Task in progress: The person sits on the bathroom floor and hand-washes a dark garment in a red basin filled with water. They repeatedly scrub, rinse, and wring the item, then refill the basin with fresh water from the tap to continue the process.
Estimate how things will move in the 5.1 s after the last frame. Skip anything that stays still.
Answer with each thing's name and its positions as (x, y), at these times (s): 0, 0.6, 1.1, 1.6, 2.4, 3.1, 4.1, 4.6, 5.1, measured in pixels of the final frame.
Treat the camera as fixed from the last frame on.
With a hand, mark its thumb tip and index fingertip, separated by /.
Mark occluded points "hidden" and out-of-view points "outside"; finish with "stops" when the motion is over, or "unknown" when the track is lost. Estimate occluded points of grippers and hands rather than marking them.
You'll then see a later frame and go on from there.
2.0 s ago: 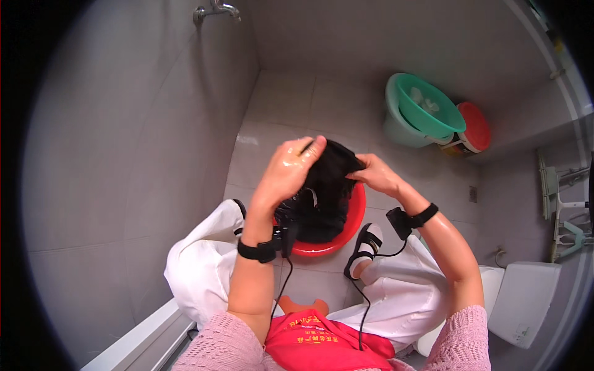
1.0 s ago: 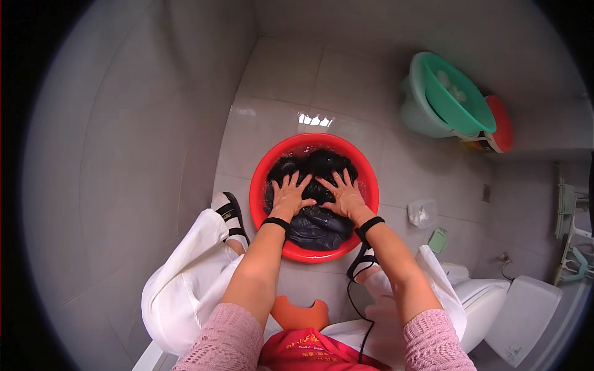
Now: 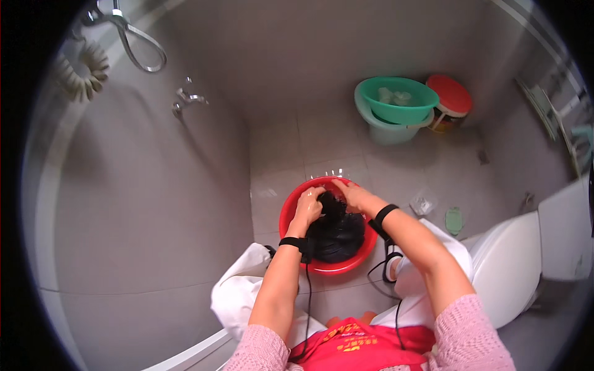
small black garment: (330, 206) (318, 173) (310, 207) (299, 206) (311, 186) (317, 197) (301, 185) (306, 198) (307, 201)
left hand: (316, 201)/(323, 190) (301, 167)/(304, 151) (292, 186)/(311, 197) (268, 183)/(299, 183) (292, 182)/(306, 175) (307, 187)/(314, 180) (284, 163)/(309, 163) unknown
right hand: (349, 210)/(334, 179) (324, 192)/(323, 173) (320, 200)/(313, 189) (308, 204)/(295, 208) (334, 170)/(337, 166) (318, 167)/(312, 173) (288, 221)/(288, 181) (298, 198)/(305, 188) (301, 200)/(307, 191)

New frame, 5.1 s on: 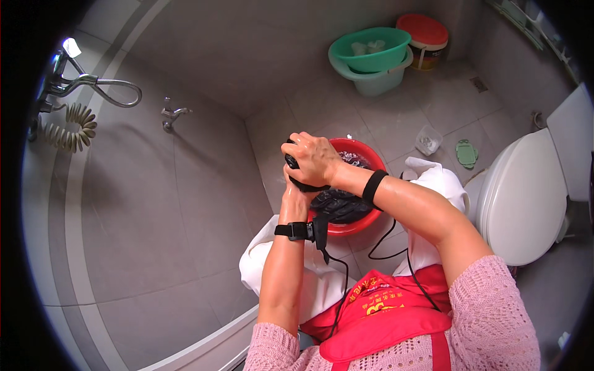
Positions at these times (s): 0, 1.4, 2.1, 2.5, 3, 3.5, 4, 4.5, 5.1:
small black garment: (298, 165) (545, 136) (543, 155) stops
large dark gray garment: (342, 204) (342, 204) (337, 191) (340, 199) (338, 193) (308, 152) (252, 82) (333, 180) (348, 197)
right hand: (289, 165)/(292, 155) (550, 117)/(557, 120) (322, 104)/(332, 96) (357, 192)/(341, 187) (345, 175)/(345, 165) (248, 127)/(259, 116) unknown

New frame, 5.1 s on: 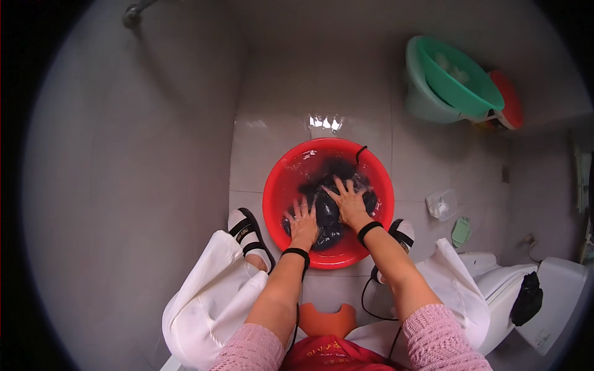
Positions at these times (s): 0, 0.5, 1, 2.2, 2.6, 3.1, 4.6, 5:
large dark gray garment: (329, 208) (335, 196) (360, 221) (326, 198) (317, 194) (330, 198) (321, 200) (319, 196)
left hand: (313, 224)/(313, 198) (320, 205)/(322, 189) (374, 272)/(409, 227) (314, 232)/(321, 206) (298, 217)/(294, 198) (316, 188)/(327, 176) (318, 236)/(311, 203) (314, 215)/(308, 198)
right hand: (342, 217)/(325, 187) (348, 217)/(333, 177) (360, 233)/(343, 196) (345, 240)/(336, 203) (331, 211)/(321, 188) (337, 211)/(343, 169) (337, 234)/(336, 192) (341, 212)/(342, 180)

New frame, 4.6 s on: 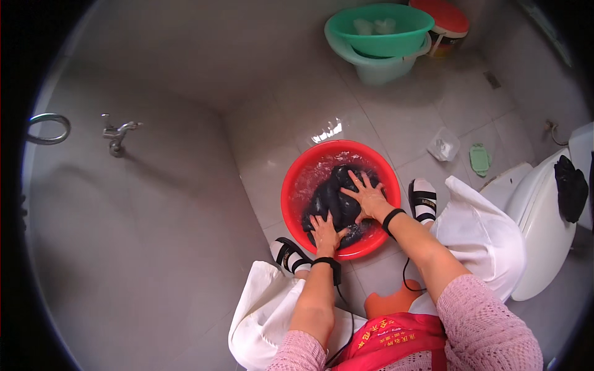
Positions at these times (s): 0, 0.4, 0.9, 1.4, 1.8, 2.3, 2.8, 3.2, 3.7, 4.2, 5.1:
large dark gray garment: (338, 202) (337, 198) (345, 212) (321, 245) (271, 189) (258, 188) (291, 208) (280, 207) (288, 188) (297, 177) (267, 193)
left hand: (348, 233)/(329, 209) (338, 217)/(328, 206) (330, 203)/(323, 197) (246, 203)/(236, 181) unknown
right hand: (361, 224)/(342, 190) (359, 203)/(345, 177) (353, 194)/(334, 169) (374, 216)/(339, 131) (280, 201)/(294, 105) (303, 128)/(306, 94) (298, 142)/(285, 121) (275, 208)/(274, 167) (318, 168)/(289, 185) (324, 162)/(313, 117) (286, 128)/(269, 144)

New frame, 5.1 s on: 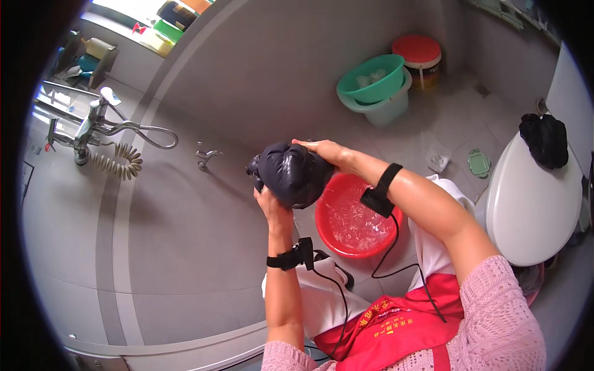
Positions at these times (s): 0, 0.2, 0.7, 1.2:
large dark gray garment: (291, 173) (306, 175) (328, 190) (337, 197)
left hand: (275, 174)/(274, 163) (291, 171)/(287, 158) (320, 185)/(312, 168) (326, 193)/(324, 172)
right hand: (296, 141)/(293, 153) (307, 157)/(306, 167) (326, 187)/(328, 188) (326, 183)/(328, 192)

